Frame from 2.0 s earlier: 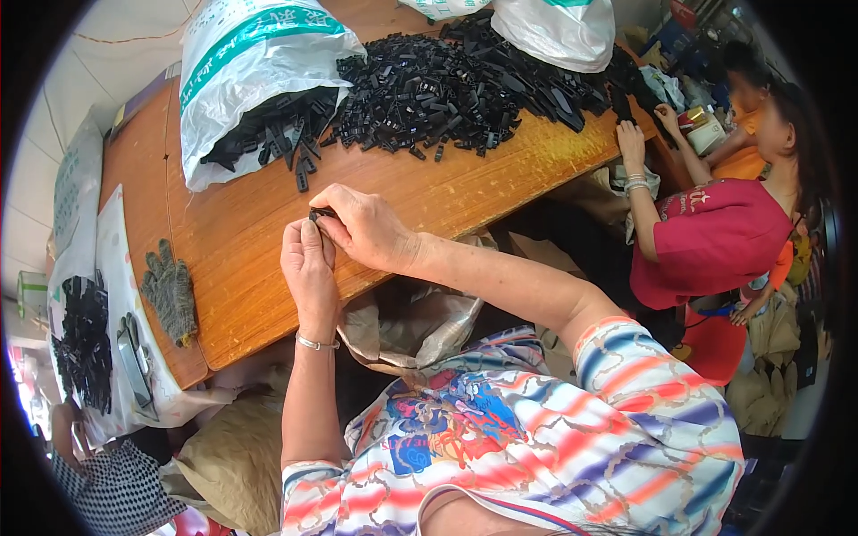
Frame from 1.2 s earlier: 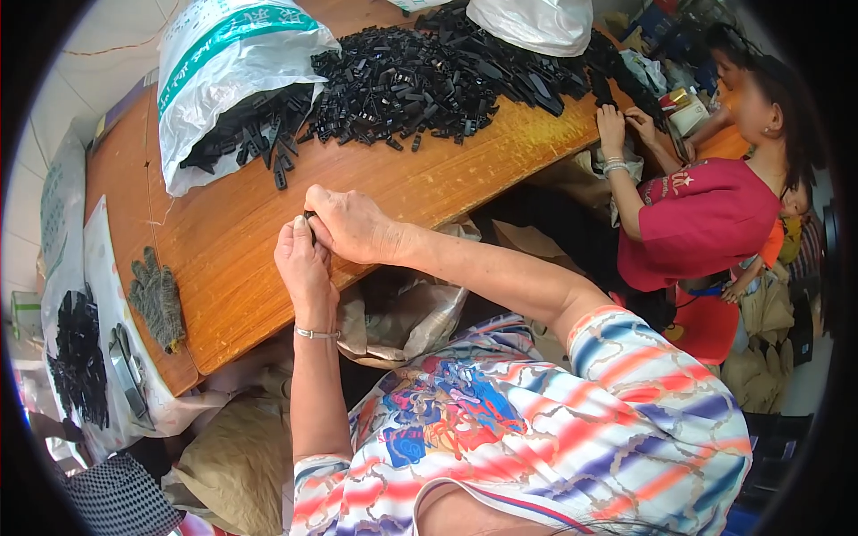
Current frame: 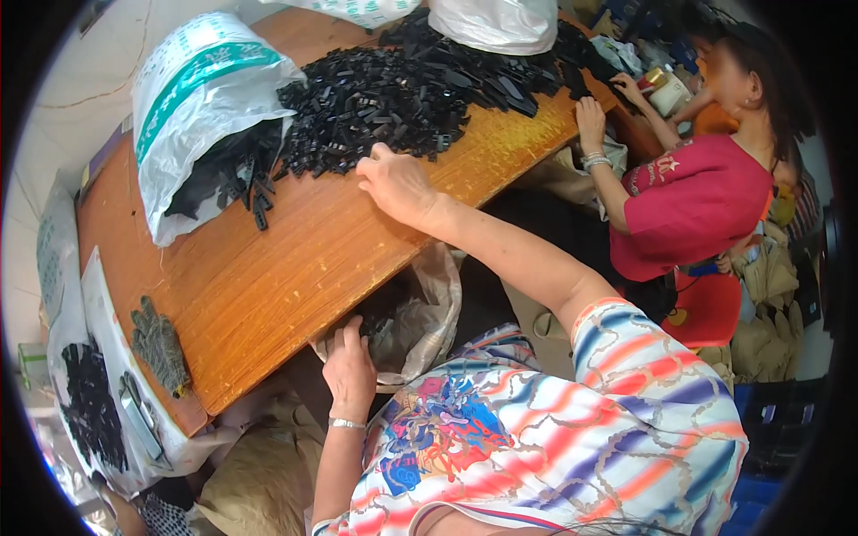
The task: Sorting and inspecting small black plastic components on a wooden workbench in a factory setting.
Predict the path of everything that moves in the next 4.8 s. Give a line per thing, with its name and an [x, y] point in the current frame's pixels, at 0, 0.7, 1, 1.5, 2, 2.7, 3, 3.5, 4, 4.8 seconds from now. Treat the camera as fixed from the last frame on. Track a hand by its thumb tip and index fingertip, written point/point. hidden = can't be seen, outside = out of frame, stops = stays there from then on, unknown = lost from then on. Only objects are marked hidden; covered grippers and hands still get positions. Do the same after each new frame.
black tapered plastic piece: hidden [259, 206] [269, 224] [287, 253] [291, 254] [287, 246] [291, 254] [297, 259] [302, 273] hidden
small black plastic clip: hidden hidden hidden [289, 227] [283, 225] [295, 230] [287, 246] [292, 247] [295, 249] hidden
left hand: [369, 341]/[359, 317] [271, 206]/[255, 209] [272, 227]/[261, 224] [277, 245]/[288, 233] [284, 245]/[293, 235] [287, 247]/[294, 241] [283, 253]/[295, 254] [278, 249]/[295, 254] [287, 259]/[289, 244] [356, 436]/[373, 415]
right hand: [364, 182]/[367, 174] [349, 180]/[349, 170] [326, 211]/[330, 206] [294, 220]/[298, 216] [289, 218]/[289, 215] [295, 236]/[298, 223] [297, 249]/[299, 235] [301, 252]/[304, 239] [290, 254]/[298, 262] [372, 340]/[360, 327]

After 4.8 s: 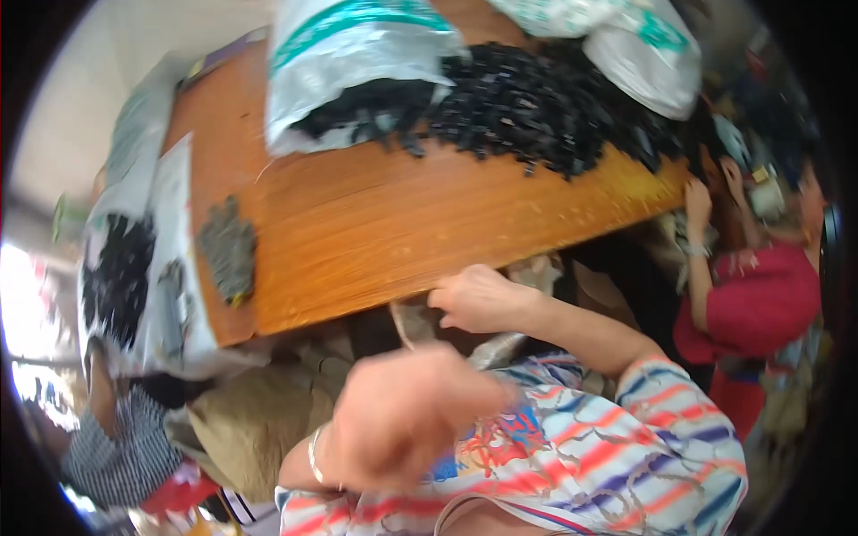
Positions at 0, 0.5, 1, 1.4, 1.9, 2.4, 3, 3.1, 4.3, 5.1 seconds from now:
black tapered plastic piece: [412, 145] [412, 145] [412, 145] [414, 151] [413, 151] [405, 177] [417, 200] [417, 200] [424, 205] [423, 207]
small black plastic clip: hidden hidden hidden [458, 173] [447, 160] [452, 185] [425, 178] [425, 178] [419, 188] [424, 180]
left hand: [477, 407]/[498, 390] [598, 495]/[654, 464] [402, 152]/[399, 141] [409, 159]/[394, 158] [415, 153]/[402, 153] [405, 180]/[404, 173] [401, 191]/[409, 178] [402, 192]/[409, 179] [408, 196]/[420, 192] [402, 192]/[415, 191]
right hand: [449, 322]/[442, 306] [464, 167]/[469, 162] [457, 164]/[459, 155] [465, 165]/[464, 160] [451, 179]/[452, 177] [455, 183]/[455, 181] [433, 178]/[429, 174] [432, 178]/[429, 173] [424, 193]/[425, 181] [423, 186]/[425, 182]

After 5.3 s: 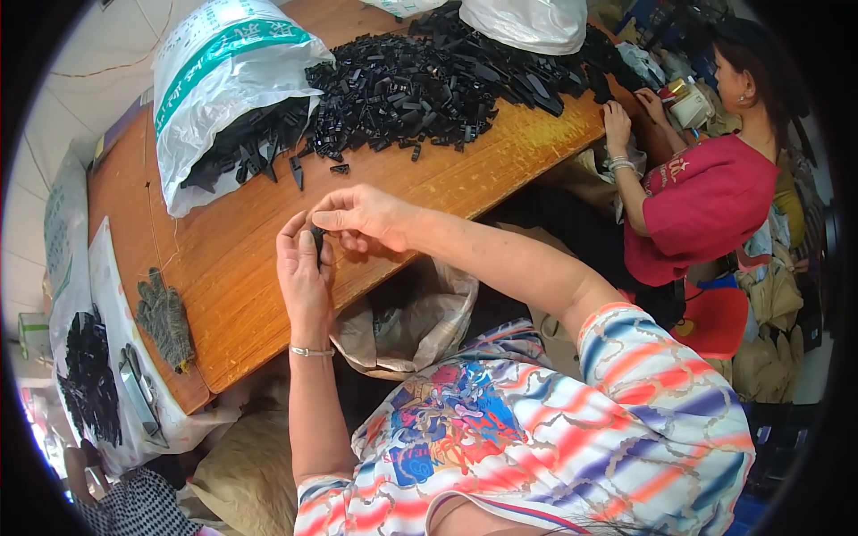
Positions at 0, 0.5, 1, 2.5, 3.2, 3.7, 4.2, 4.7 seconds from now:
black tapered plastic piece: [318, 244] [364, 293] hidden hidden hidden hidden hidden hidden
black tapered plastic piece: [296, 172] [296, 172] [296, 172] [314, 238] [324, 241] [321, 225] [342, 255] hidden
small black plastic clip: [339, 169] [339, 169] [342, 183] [317, 211] [320, 226] [319, 204] [337, 225] hidden
left hand: [300, 225]/[303, 212] [361, 302]/[354, 280] [292, 206]/[299, 184] [303, 225]/[312, 215] [305, 227]/[314, 221] [314, 222]/[325, 217] [331, 248]/[339, 241] [371, 319]/[358, 291]
right hand: [316, 217]/[322, 226] [338, 204]/[344, 199] [344, 189]/[345, 180] [320, 215]/[319, 205] [321, 231]/[327, 213] [323, 189]/[327, 185] [327, 234]/[338, 235] [397, 161]/[410, 145]

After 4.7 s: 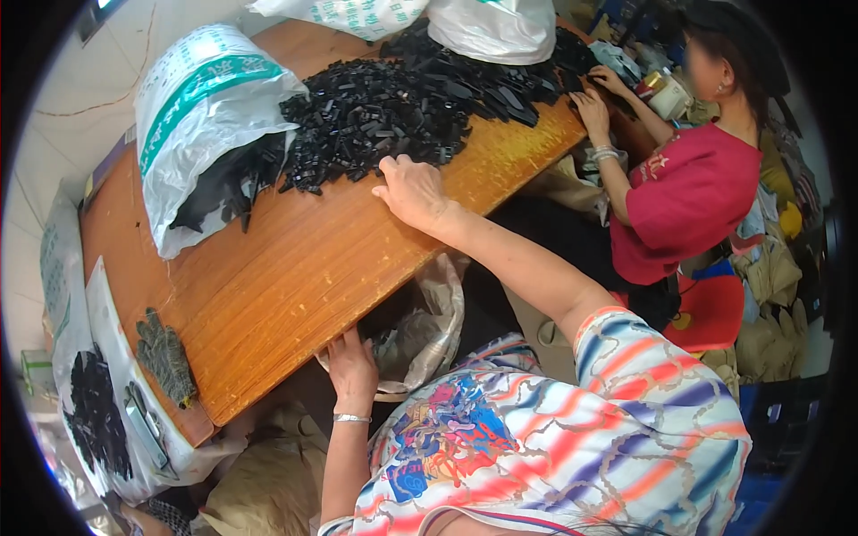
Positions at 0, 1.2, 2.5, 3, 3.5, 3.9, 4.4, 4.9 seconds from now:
black tapered plastic piece: hidden [279, 248] [293, 272] [296, 281] [295, 275] [296, 275] [293, 280] [300, 265]
small black plastic clip: hidden [335, 228] hidden hidden [289, 246] [289, 251] [289, 270] [292, 244]
left hand: [366, 345]/[350, 319] [269, 264]/[259, 242] [280, 272]/[281, 258] [280, 270]/[290, 257] [285, 263]/[294, 257] [290, 264]/[297, 256] [282, 274]/[296, 282] [285, 247]/[300, 250]
right hand: [378, 188]/[390, 172] [341, 229]/[337, 218] [307, 262]/[313, 252] [306, 240]/[297, 244] [294, 245]/[293, 241] [293, 252]/[291, 248] [296, 276]/[301, 261] [297, 227]/[300, 221]

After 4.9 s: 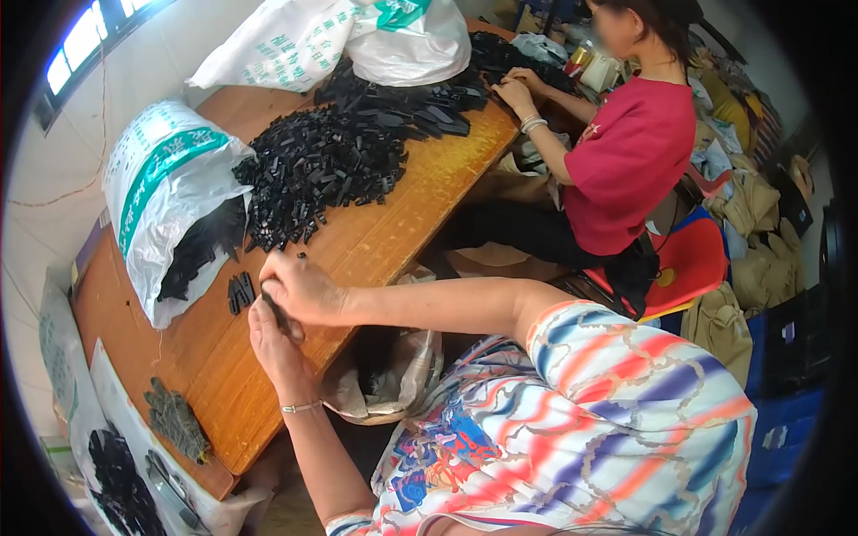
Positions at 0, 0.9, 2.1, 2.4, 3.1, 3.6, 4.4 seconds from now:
black tapered plastic piece: [233, 297] [233, 297] [253, 322] [268, 329] [274, 333] [274, 330] [303, 343]
small black plastic clip: [302, 256] [302, 256] [243, 304] [248, 303] [259, 309] [262, 320] [288, 324]
left hand: [260, 300]/[273, 301] [356, 371]/[338, 353] [241, 322]/[249, 307] [253, 322]/[270, 318] [259, 324]/[274, 321] [257, 324]/[274, 335] [289, 335]/[288, 319]
right hand: [266, 280]/[268, 275] [312, 287]/[313, 285] [258, 301]/[257, 294] [259, 300]/[256, 292] [267, 311]/[266, 299] [275, 322]/[273, 307] [294, 332]/[306, 335]

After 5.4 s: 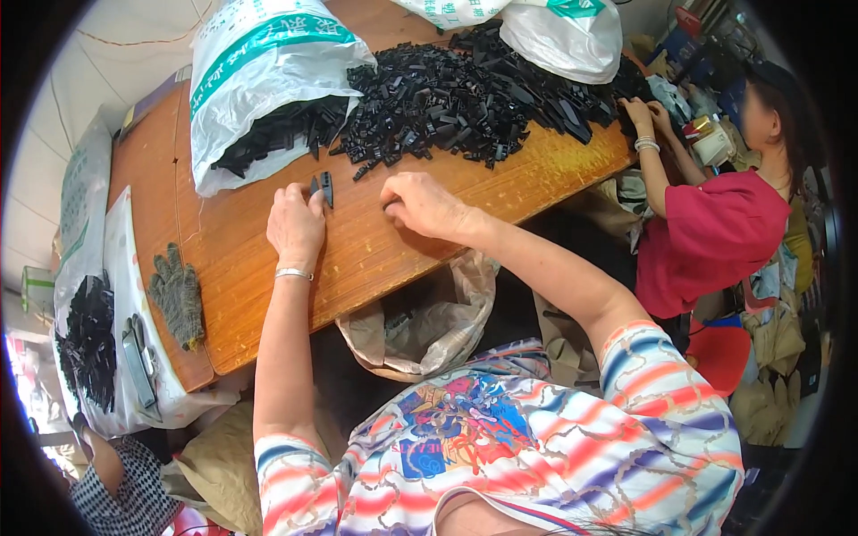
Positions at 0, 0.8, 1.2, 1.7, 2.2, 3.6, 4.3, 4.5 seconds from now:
black tapered plastic piece: [314, 189] [322, 230] [328, 233] [332, 240] [332, 238] [343, 235] [361, 255] [376, 290]
small black plastic clip: [389, 204] [319, 197] [329, 202] [336, 211] [335, 220] [349, 213] [359, 232] [373, 276]
left hand: [318, 191]/[303, 192] [311, 218]/[322, 214] [316, 219]/[329, 218] [320, 225]/[331, 224] [316, 224]/[332, 232] [333, 215]/[344, 225] [349, 249]/[357, 236] [373, 291]/[372, 274]
right hand: [391, 208]/[390, 199] [328, 195]/[322, 190] [331, 206]/[326, 196] [338, 215]/[334, 201] [337, 224]/[334, 210] [350, 218]/[349, 208] [355, 240]/[360, 235] [366, 263]/[373, 266]

